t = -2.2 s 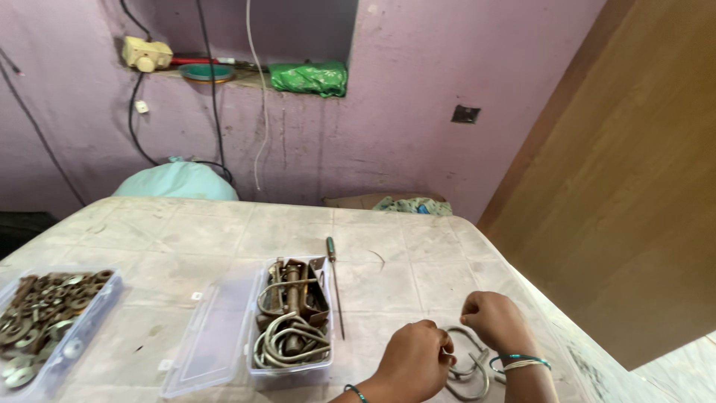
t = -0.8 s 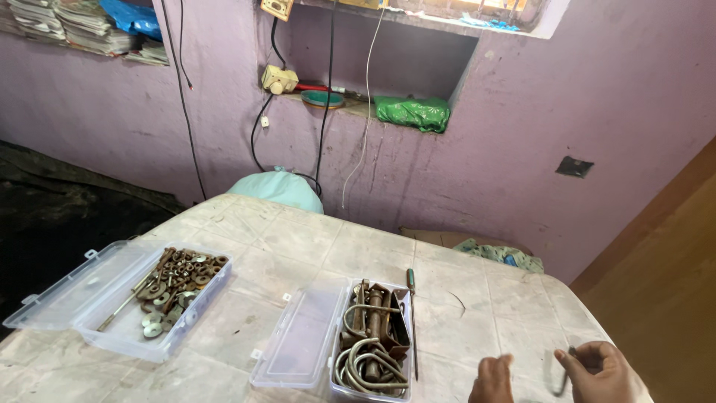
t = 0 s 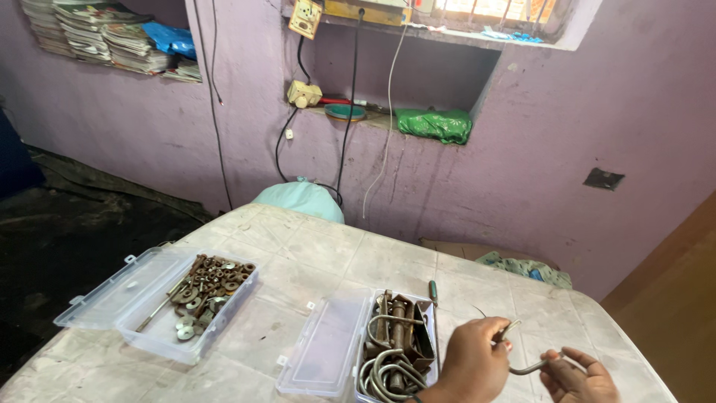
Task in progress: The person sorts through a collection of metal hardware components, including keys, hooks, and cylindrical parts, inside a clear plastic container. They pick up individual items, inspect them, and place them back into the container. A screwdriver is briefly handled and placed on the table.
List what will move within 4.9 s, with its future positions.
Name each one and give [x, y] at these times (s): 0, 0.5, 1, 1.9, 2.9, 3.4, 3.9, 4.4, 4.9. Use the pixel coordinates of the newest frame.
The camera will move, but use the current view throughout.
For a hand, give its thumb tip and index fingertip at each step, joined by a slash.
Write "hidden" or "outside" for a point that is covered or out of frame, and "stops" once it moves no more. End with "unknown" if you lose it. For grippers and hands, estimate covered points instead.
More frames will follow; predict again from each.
steel U-bolt: [530, 360] [409, 342] [392, 323] [396, 324] [391, 326] [396, 329] stops
steel U-bolt: hidden hidden hidden hidden hidden outside outside outside [477, 353]
left hand: [505, 344]/[506, 328] [395, 334]/[397, 323] [379, 321]/[382, 311] [382, 324]/[380, 304] [373, 324]/[375, 315] [392, 339]/[396, 328] [439, 396]/[445, 389] [443, 399]/[447, 393] [431, 385]/[433, 365]
right hand: [557, 357]/[563, 354] [456, 359]/[463, 359] [435, 336]/[445, 341] [428, 350]/[433, 343] [427, 348]/[429, 344] [539, 391]/[545, 392] outside [529, 395]/outside [498, 346]/[501, 368]

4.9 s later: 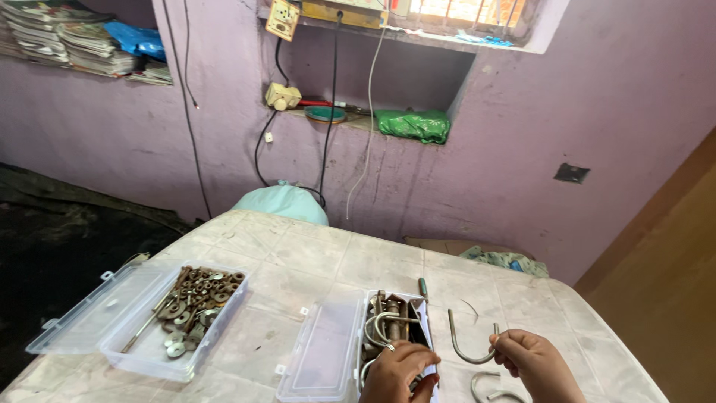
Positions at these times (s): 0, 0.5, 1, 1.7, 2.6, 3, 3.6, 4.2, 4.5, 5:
steel U-bolt: [473, 345] [421, 348] [407, 353] [410, 360] [411, 365] [411, 363] [412, 365] [412, 360] [399, 363] [399, 363]
left hand: [434, 381]/[434, 361] [392, 335]/[399, 312] [393, 335]/[388, 319] [392, 385]/[392, 375] [390, 397]/[392, 377] [380, 380]/[391, 378] [386, 381]/[390, 378] [389, 383]/[391, 370] [373, 323]/[371, 314] [365, 326]/[363, 318]
right hand: [493, 337]/[497, 358] [443, 339]/[445, 356] [431, 346]/[431, 335] [424, 349]/[425, 341] [422, 366]/[417, 344] [421, 359]/[424, 351] [423, 369]/[417, 343] [422, 362]/[422, 348] [426, 343]/[425, 334] [392, 326]/[397, 308]

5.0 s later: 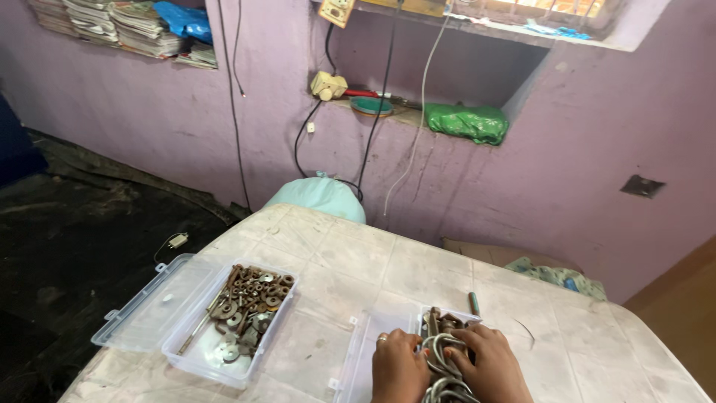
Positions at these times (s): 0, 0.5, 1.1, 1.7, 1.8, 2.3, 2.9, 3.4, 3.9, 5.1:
steel U-bolt: [446, 349] [433, 345] [461, 321] [423, 320] [425, 318] [421, 327] [464, 317] [497, 320] [488, 338] hidden
squared metal U-bolt: [430, 345] [421, 343] [423, 347] [391, 319] [390, 318] [395, 321] [398, 323] [405, 323] [407, 322] [436, 349]
left hand: [422, 352]/[419, 342] [425, 359]/[420, 338] [409, 338]/[409, 331] [384, 314]/[382, 311] [384, 314]/[382, 311] [389, 314]/[386, 313] [392, 318]/[390, 316] [399, 319]/[396, 317] [401, 319]/[399, 316] [431, 349]/[430, 344]
right hand: [450, 354]/[454, 333] [447, 335]/[454, 337] [477, 327]/[477, 324] [436, 319]/[440, 315] [438, 319]/[442, 314] [419, 312]/[426, 310] [474, 314]/[477, 308] [505, 319]/[511, 312] [495, 336]/[497, 329] [479, 343]/[493, 329]

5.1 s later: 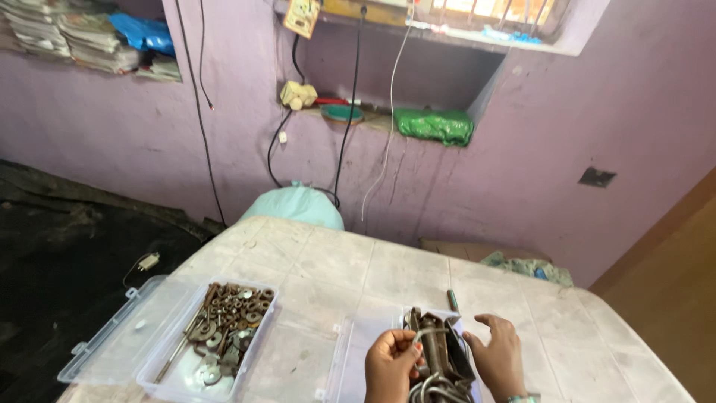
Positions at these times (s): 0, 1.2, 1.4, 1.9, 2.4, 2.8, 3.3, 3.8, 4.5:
squared metal U-bolt: [423, 343] [479, 332] [483, 332] [484, 331] [483, 330] [475, 327] [473, 330] [468, 336] hidden
left hand: [419, 343]/[417, 337] [476, 323]/[482, 314] [480, 314]/[484, 315] [483, 312]/[481, 309] [479, 335]/[481, 303] [472, 332]/[475, 306] [463, 327]/[476, 313] [459, 331]/[461, 325] [457, 339]/[462, 331]
right hand: [464, 332]/[476, 317] [481, 336]/[481, 334] [481, 337]/[481, 335] [480, 337]/[482, 332] [479, 348]/[481, 346] [471, 351]/[475, 340] [472, 347]/[475, 318] [476, 337]/[474, 319] [473, 345]/[471, 333]

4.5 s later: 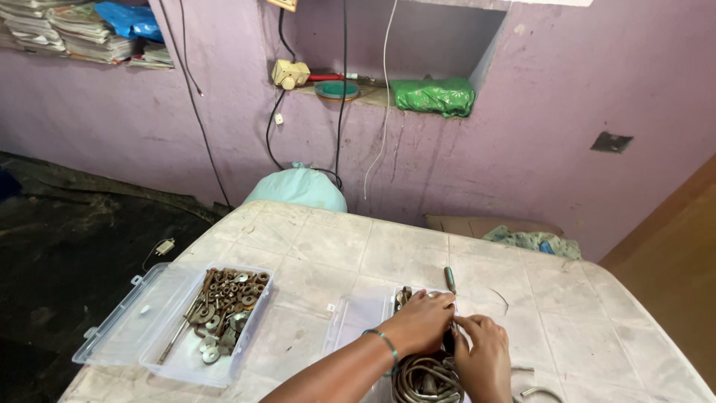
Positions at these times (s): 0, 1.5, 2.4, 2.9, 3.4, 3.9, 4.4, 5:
steel U-bolt: hidden hidden hidden hidden hidden [423, 378] [433, 369] [463, 365]
squared metal U-bolt: hidden [448, 328] [451, 307] [442, 318] [450, 327] stops
left hand: [441, 329]/[446, 321] [441, 322]/[439, 315] [432, 321]/[438, 304] [432, 323]/[437, 302] [433, 329]/[441, 311] [419, 340]/[425, 331] [425, 354]/[425, 348] [428, 379]/[425, 372]
right hand: [457, 334]/[456, 322] [448, 346]/[452, 340] [458, 318]/[463, 311] [448, 328]/[450, 321] [465, 336]/[452, 327] [441, 380]/[432, 362] [445, 382]/[444, 371] [470, 346]/[469, 337]

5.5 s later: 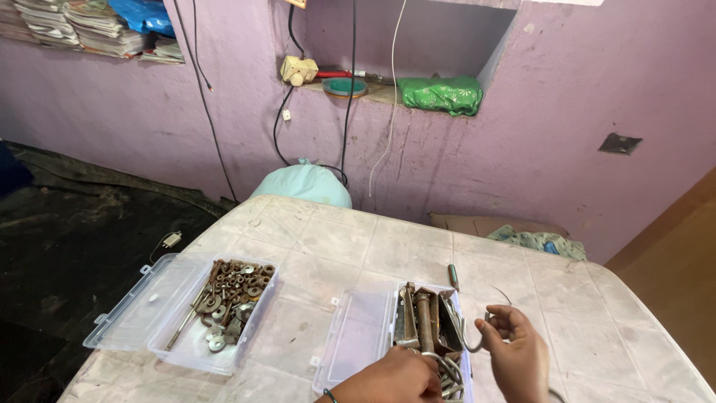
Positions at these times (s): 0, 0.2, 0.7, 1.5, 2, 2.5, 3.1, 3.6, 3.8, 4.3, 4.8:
steel U-bolt: [471, 335] [451, 323] [448, 318] stops
steel U-bolt: hidden hidden hidden [436, 371] [443, 368] [448, 370] [482, 348] [478, 352] [477, 347] [452, 329] [447, 330]
shiny steel U-bolt: hidden hidden hidden [426, 364] [427, 352] [422, 355] [426, 366] [413, 341] [412, 337] [414, 335] [413, 330]
left hand: outside/[428, 399] [427, 399]/[428, 399] [433, 401]/[434, 396] [425, 365]/[421, 350] [419, 342]/[418, 339] [410, 349]/[407, 348] [407, 365]/[406, 363] [397, 337]/[395, 336] stops
right hand: [478, 321]/[489, 311] [458, 318]/[466, 308] [453, 312]/[454, 308] [463, 344]/[462, 333] [457, 359]/[455, 350] [469, 363]/[467, 355] [506, 340]/[511, 336] [502, 342]/[509, 339] [493, 343]/[505, 341] [460, 333]/[465, 335] [451, 334]/[451, 324]

